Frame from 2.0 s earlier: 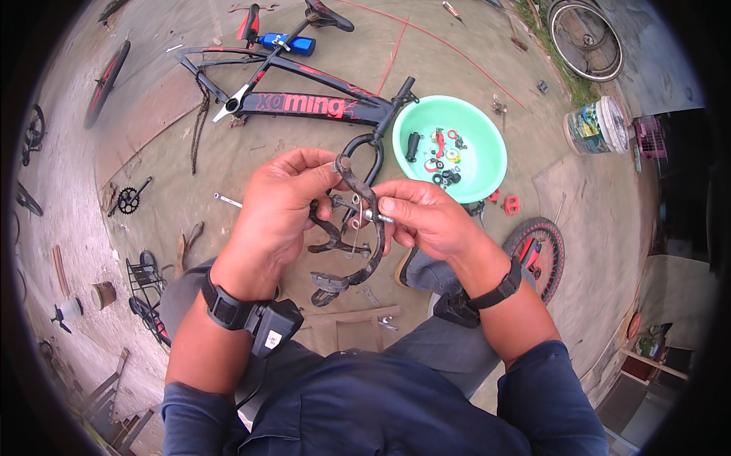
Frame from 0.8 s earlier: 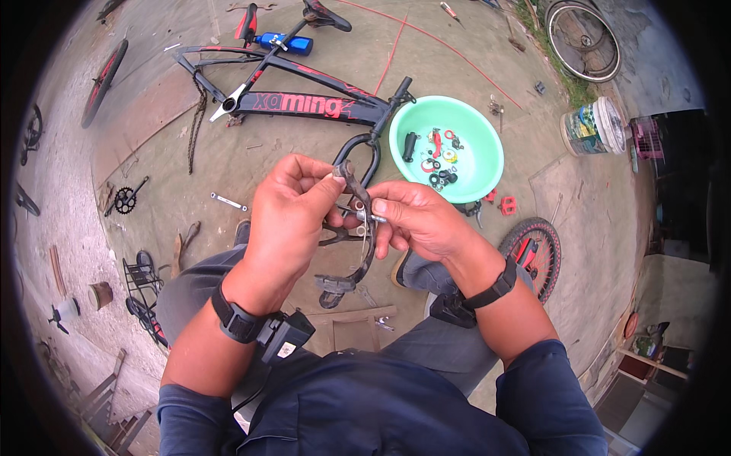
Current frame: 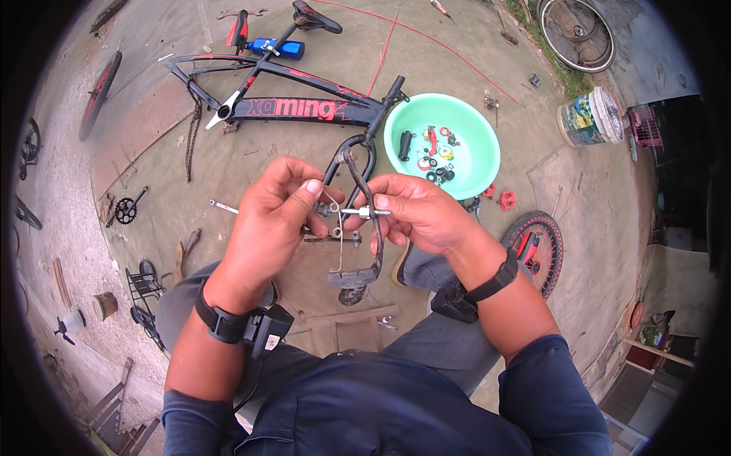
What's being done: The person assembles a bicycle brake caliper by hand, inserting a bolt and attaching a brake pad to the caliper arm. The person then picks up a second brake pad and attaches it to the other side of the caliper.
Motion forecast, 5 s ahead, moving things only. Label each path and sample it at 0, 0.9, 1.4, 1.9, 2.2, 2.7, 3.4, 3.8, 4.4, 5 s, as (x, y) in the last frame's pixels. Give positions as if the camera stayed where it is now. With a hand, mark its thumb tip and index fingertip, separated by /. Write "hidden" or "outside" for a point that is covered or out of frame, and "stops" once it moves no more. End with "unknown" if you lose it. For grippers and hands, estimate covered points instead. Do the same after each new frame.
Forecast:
brake caliper arm with pad, bolt and spring: (370, 225) (364, 226) (371, 218) (379, 213) (376, 215) (376, 219) (375, 217) (376, 217) (379, 214) (382, 211)
dark forked brake caliper arm: (311, 234) (311, 233) (309, 231) (303, 222) (299, 217) (293, 207) (302, 211) (296, 206) (292, 208) hidden
left hand: (318, 184)/(321, 181) (316, 196)/(319, 189) (313, 191)/(316, 187) (315, 193)/(314, 186) (316, 189)/(313, 181) (329, 193)/(318, 187) (335, 205)/(324, 201) (328, 200)/(321, 190) (329, 199)/(322, 184) (340, 219)/(346, 219)
right hand: (378, 197)/(358, 200) (363, 219)/(350, 197) (365, 215)/(351, 196) (372, 208)/(356, 191) (372, 214)/(354, 201) (368, 216)/(353, 212) (367, 219)/(351, 214) (365, 218)/(350, 210) (371, 211)/(355, 204) (372, 203)/(358, 191)

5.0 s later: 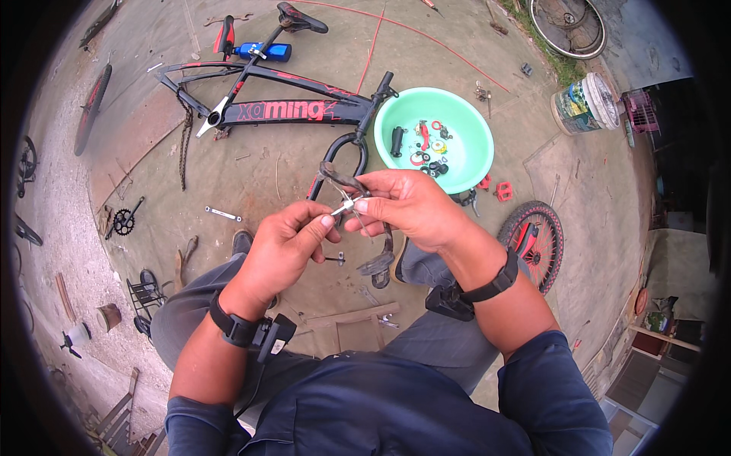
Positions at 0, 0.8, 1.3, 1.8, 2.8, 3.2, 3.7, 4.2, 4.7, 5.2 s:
brake caliper arm with pad, bolt and spring: (370, 210) (369, 210) (364, 216) (364, 219) (362, 238) (360, 227) (370, 172) (372, 171) (371, 182) (366, 193)
left hand: (328, 220)/(335, 219) (327, 217)/(332, 217) (327, 218)/(330, 215) (328, 217)/(331, 212) (329, 225)/(338, 220) (331, 220)/(338, 208) (358, 229)/(364, 217) (350, 223)/(353, 216) (346, 236)/(351, 229) (342, 247)/(348, 238)
right hand: (359, 202)/(345, 191) (351, 213)/(340, 191) (359, 204)/(342, 186) (360, 206)/(345, 192) (364, 219)/(336, 210) (368, 211)/(339, 201) (386, 167)/(362, 161) (385, 167)/(362, 162) (381, 175)/(358, 164) (376, 185)/(352, 172)

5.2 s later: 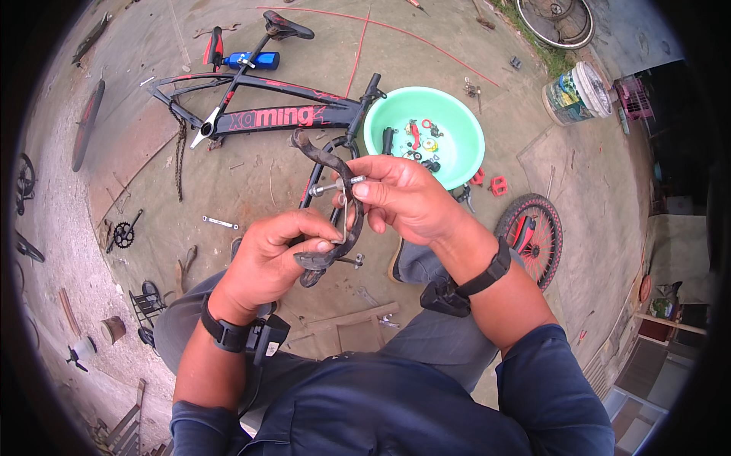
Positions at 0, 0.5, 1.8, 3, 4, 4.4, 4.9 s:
brake caliper arm with pad, bolt and spring: (349, 194) (352, 189) (348, 181) (352, 189) (334, 208) (331, 214) (329, 213)
dark forked brake caliper arm: hidden hidden (294, 248) (296, 249) (307, 245) (314, 267) (311, 269)
left hand: (329, 247)/(334, 238) (332, 250)/(334, 234) (334, 249)/(326, 223) (336, 272)/(330, 215) (339, 248)/(334, 237) (336, 252)/(331, 243) (335, 251)/(333, 243)
right hand: (359, 185)/(336, 174) (362, 178)/(338, 165) (360, 174)/(340, 159) (361, 181)/(341, 165) (347, 209)/(328, 189) (347, 214)/(327, 195) (339, 227)/(323, 198)

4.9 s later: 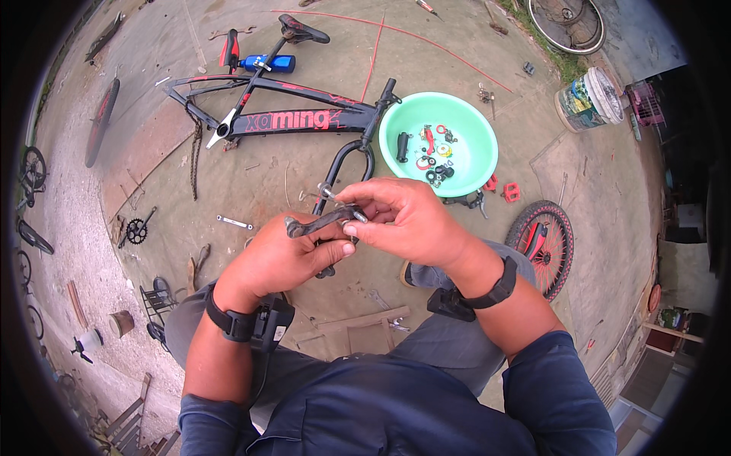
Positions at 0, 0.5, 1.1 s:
dark forked brake caliper arm: (326, 269) (326, 260) (288, 242)
left hand: (350, 253)/(348, 244) (349, 244)/(346, 235) (297, 196)/(308, 188)

